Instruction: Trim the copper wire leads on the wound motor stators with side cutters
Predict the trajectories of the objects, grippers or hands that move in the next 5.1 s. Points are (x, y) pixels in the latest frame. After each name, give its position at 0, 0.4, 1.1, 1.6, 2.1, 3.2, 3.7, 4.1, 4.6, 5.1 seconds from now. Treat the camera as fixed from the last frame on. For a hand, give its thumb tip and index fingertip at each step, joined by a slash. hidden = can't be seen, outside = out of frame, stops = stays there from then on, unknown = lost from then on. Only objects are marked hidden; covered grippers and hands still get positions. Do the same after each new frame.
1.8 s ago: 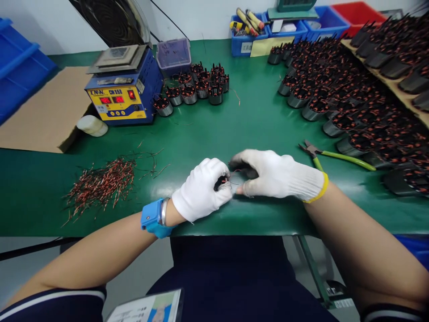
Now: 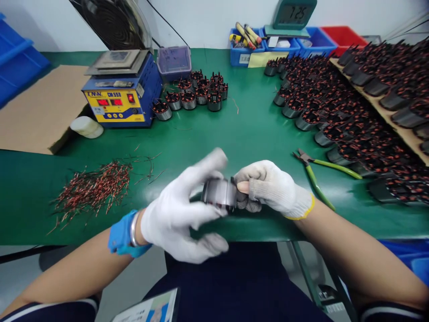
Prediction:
green-handled side cutters: (312, 166) (312, 166) (312, 166) (312, 166) (312, 166) (232, 208) (233, 197) stops
copper-wound black motor stator: (220, 194) (220, 191) (213, 185) (204, 185) (206, 183) (208, 182) (193, 188) (188, 187) (319, 158) (330, 162)
left hand: (222, 242)/(222, 221) (219, 185)/(226, 184) (222, 188)/(213, 169) (216, 200)/(207, 174) (212, 182)/(210, 185) (212, 181)/(213, 182) (204, 166)/(199, 157) (182, 144)/(184, 139) (206, 156)/(202, 151) (208, 125)/(196, 104)
right hand: (236, 187)/(240, 197) (232, 190)/(240, 202) (227, 180)/(227, 185) (269, 177)/(265, 175) (289, 201)/(308, 165) (228, 220)/(225, 206) (232, 214)/(224, 199) (194, 207)/(196, 186) (315, 163)/(319, 160) (250, 223)/(250, 194)

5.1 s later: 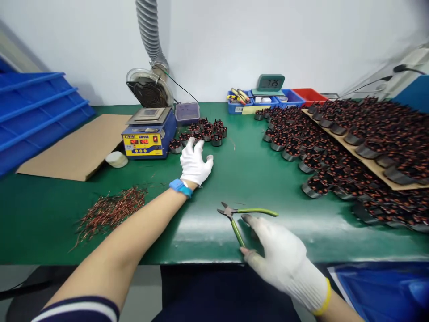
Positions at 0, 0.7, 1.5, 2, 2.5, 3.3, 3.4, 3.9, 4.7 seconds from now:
green-handled side cutters: (236, 216) (279, 197) (283, 187) stops
copper-wound black motor stator: (217, 140) (214, 187) (213, 208) (210, 209) (211, 210) (215, 203) (215, 206) (213, 201) (214, 206)
left hand: (212, 158)/(204, 142) (221, 192)/(215, 188) (220, 211)/(210, 187) (216, 211)/(210, 192) (213, 215)/(212, 190) (209, 220)/(212, 221) (206, 225)/(206, 225) (214, 199)/(213, 204) (221, 210)/(213, 182)
right hand: (249, 243)/(248, 215) (275, 221)/(278, 206) (220, 196)/(220, 193) (221, 199)/(222, 199) (223, 190)/(228, 199) (224, 194)/(234, 201) stops

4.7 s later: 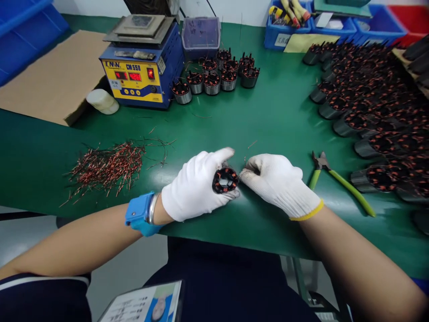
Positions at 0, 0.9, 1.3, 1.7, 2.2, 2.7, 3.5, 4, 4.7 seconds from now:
copper-wound black motor stator: (225, 181) (228, 183) (229, 187) (225, 184) (225, 184) (229, 189) (233, 188) (234, 192) (233, 184)
left hand: (236, 189)/(230, 151) (238, 200)/(227, 138) (236, 206)/(228, 135) (234, 204)/(233, 159) (239, 205)/(234, 169) (238, 198)/(238, 185) (235, 193)/(241, 189) (235, 194)/(241, 192) (231, 169)/(231, 141)
right hand: (244, 172)/(249, 178) (240, 169)/(240, 174) (244, 170)/(250, 176) (240, 209)/(241, 177) (243, 197)/(246, 198) (260, 182)/(262, 185) (252, 195)/(253, 201) (241, 196)/(249, 199) (248, 184)/(249, 194)

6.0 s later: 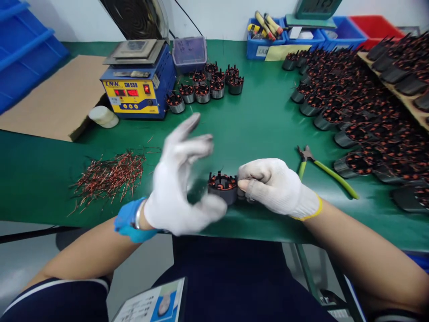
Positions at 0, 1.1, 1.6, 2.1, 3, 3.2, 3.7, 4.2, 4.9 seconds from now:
green-handled side cutters: (311, 162) (311, 162) (311, 162) (311, 162) (299, 179) (290, 173) (245, 202) (243, 197) (243, 189)
copper-wound black motor stator: (223, 187) (177, 136) (214, 174) (217, 178) (215, 174) (214, 173) (217, 173) (210, 173) (182, 185)
left hand: (230, 202)/(222, 171) (202, 144)/(173, 123) (223, 184)/(211, 161) (217, 178)/(219, 176) (222, 175)/(218, 175) (222, 174)/(218, 175) (222, 174)/(220, 173) (220, 174)/(217, 165) (167, 120)/(191, 126)
right hand: (239, 185)/(246, 195) (218, 206)/(229, 164) (270, 192)/(294, 154) (296, 196)/(317, 170) (305, 195)/(306, 173) (295, 188)/(297, 164) (245, 222)/(231, 184) (240, 209)/(230, 185) (179, 202)/(186, 180)

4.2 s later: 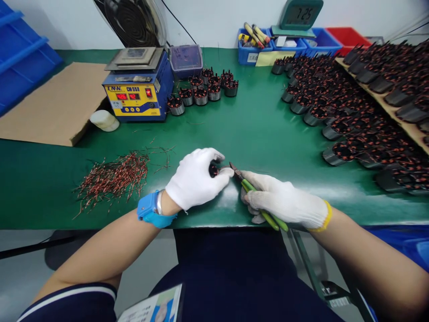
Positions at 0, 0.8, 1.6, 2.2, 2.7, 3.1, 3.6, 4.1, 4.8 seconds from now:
green-handled side cutters: (248, 186) (248, 179) (248, 179) (250, 183) (310, 160) stops
copper-wound black motor stator: (214, 168) (190, 179) (312, 132) stops
copper-wound black motor stator: (176, 105) (176, 105) (176, 105) (176, 105) (176, 105) (176, 105) (173, 97) (234, 159) (234, 163)
left hand: (226, 167)/(221, 160) (177, 118)/(196, 125) (187, 125)/(193, 120) (226, 157)/(214, 128) (258, 133)/(231, 114) (207, 133)/(187, 121) (189, 114)/(182, 111) (241, 182)/(224, 123) (240, 165)/(230, 128)
right hand: (246, 198)/(234, 178) (189, 194)/(194, 175) (283, 155)/(281, 155) (268, 222)/(254, 192) (295, 183)/(303, 168) (293, 183)/(298, 168) (294, 182)/(300, 166) (271, 182)/(279, 160) (243, 173)/(237, 144)

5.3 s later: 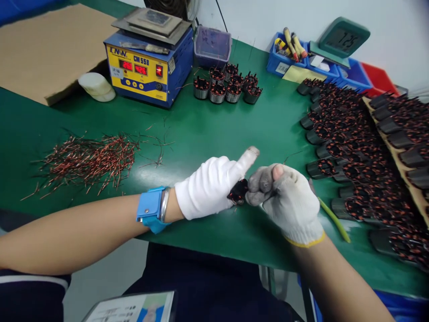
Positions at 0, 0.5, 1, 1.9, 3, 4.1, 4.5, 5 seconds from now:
copper-wound black motor stator: (238, 191) (229, 191) (249, 187) (232, 187) (230, 193) stops
left hand: (238, 190)/(254, 152) (225, 213)/(249, 166) (237, 203)/(252, 189) (248, 203)/(238, 167) (237, 208)/(239, 139) (240, 205)/(237, 190) (239, 201)/(238, 196) (235, 201)/(239, 197)
right hand: (274, 164)/(265, 188) (254, 170)/(254, 188) (259, 160)/(258, 180) (258, 170)/(260, 178) (265, 182)/(270, 171) (258, 204)/(257, 203) (251, 187)/(248, 186) (252, 204)/(249, 209)

